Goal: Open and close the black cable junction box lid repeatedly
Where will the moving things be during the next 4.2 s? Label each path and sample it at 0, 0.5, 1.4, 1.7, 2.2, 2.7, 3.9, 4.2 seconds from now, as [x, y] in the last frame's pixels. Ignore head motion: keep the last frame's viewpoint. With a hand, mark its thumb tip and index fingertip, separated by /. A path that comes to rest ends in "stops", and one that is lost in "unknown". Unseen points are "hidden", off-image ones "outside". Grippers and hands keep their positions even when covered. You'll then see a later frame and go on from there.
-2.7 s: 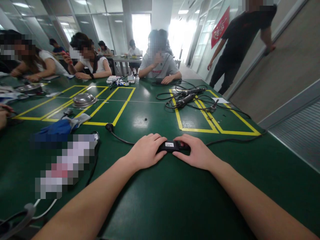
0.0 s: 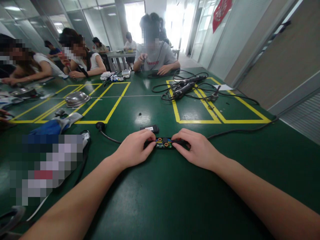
black junction box lid with white label: [150, 129] [150, 129] [155, 129] [163, 140] [164, 141] [165, 143] [150, 130] [151, 130]
left hand: [154, 143]/[154, 144] [148, 143]/[151, 145] [152, 133]/[153, 124] [160, 145]/[163, 137] [161, 146]/[164, 139] [160, 147]/[164, 140] [147, 134]/[147, 131] [153, 141]/[152, 142]
right hand: [174, 144]/[171, 143] [176, 143]/[174, 146] [180, 143]/[172, 134] [180, 145]/[171, 135] [171, 150]/[169, 138] [168, 149]/[169, 142] [173, 146]/[173, 141] [175, 145]/[174, 145]

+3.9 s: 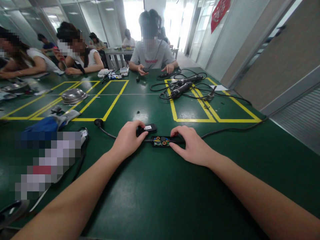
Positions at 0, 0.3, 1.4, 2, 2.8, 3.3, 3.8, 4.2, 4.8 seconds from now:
black junction box lid with white label: [148, 128] [149, 128] [149, 128] [148, 128] [162, 140] [162, 139] [162, 139] [161, 139] [151, 127]
left hand: [145, 132]/[145, 129] [150, 139]/[150, 140] [149, 142]/[149, 145] [148, 131]/[151, 127] [161, 144]/[166, 140] [161, 144]/[166, 140] [161, 145]/[166, 139] [158, 145]/[161, 125] [151, 132]/[151, 124]
right hand: [170, 144]/[170, 139] [172, 143]/[171, 143] [173, 142]/[174, 144] [174, 142]/[173, 144] [169, 147]/[166, 138] [168, 146]/[165, 139] [167, 146]/[165, 139] [168, 145]/[166, 128] [168, 146]/[165, 129]

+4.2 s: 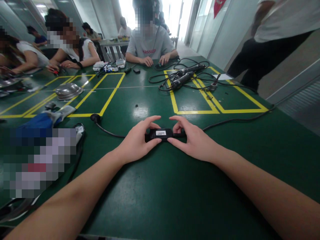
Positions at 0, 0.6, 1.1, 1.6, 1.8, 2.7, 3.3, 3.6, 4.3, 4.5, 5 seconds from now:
black junction box lid with white label: [161, 133] [151, 121] [150, 124] [152, 123] [152, 123] [152, 123] [151, 121] [163, 135] stops
left hand: [158, 140]/[161, 118] [150, 126]/[150, 118] [146, 125]/[149, 125] [152, 137]/[151, 138] [153, 136]/[151, 137] [148, 137]/[148, 141] [146, 127]/[148, 117] [158, 139]/[164, 131] [157, 142]/[161, 132] stops
right hand: [168, 139]/[166, 121] [168, 140]/[165, 123] [168, 141]/[165, 129] [170, 137]/[170, 138] [172, 135]/[172, 137] [174, 137]/[172, 139] [175, 138]/[167, 128] [176, 142]/[166, 125] [167, 141]/[164, 133] stops

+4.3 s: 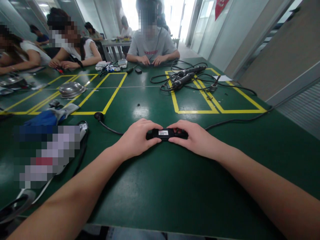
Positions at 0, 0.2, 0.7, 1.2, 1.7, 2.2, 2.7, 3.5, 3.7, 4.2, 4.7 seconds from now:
black junction box lid with white label: [163, 133] [163, 133] [163, 133] [163, 131] [164, 130] [165, 131] [155, 126] stops
left hand: [158, 140]/[162, 131] [160, 140]/[164, 131] [160, 140]/[163, 131] [162, 134]/[164, 129] [160, 137]/[164, 129] [161, 133]/[163, 125] [149, 124]/[150, 124] [150, 135]/[150, 137] [149, 135]/[150, 138] [149, 135]/[149, 139] [153, 127]/[152, 122]
right hand: [168, 139]/[165, 132] [168, 139]/[166, 132] [167, 140]/[166, 133] [167, 138]/[163, 130] [168, 135]/[164, 130] [167, 140]/[163, 123] [171, 137]/[172, 132] [177, 135]/[175, 135] [177, 134]/[176, 137] [176, 134]/[176, 138] [176, 132]/[169, 124]

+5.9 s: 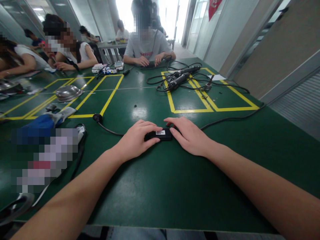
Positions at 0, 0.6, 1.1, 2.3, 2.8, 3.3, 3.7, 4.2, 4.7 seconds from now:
left hand: [158, 139]/[163, 131] [158, 139]/[162, 131] [158, 139]/[161, 130] [157, 137]/[158, 128] stops
right hand: [170, 129]/[162, 123] [156, 138]/[155, 123] [152, 150]/[153, 123] [153, 144]/[154, 128] [160, 140]/[157, 124] [161, 138]/[163, 132] stops

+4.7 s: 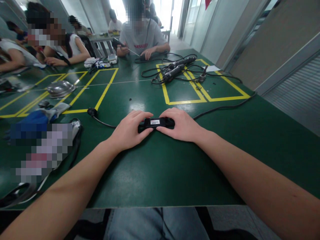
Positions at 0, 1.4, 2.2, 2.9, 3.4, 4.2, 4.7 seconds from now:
black junction box lid with white label: [155, 123] [155, 122] [155, 121] [155, 122] [141, 113] stops
left hand: [151, 128]/[153, 119] [150, 126]/[154, 120] [150, 126]/[153, 120] [151, 128]/[154, 121] [136, 116]/[135, 115] [147, 126]/[147, 127] [145, 124]/[146, 125]
right hand: [156, 129]/[158, 123] [166, 117]/[159, 121] [166, 118]/[160, 121] [165, 118]/[158, 121] [166, 119]/[165, 121] [162, 125]/[166, 124] [167, 125]/[166, 126]

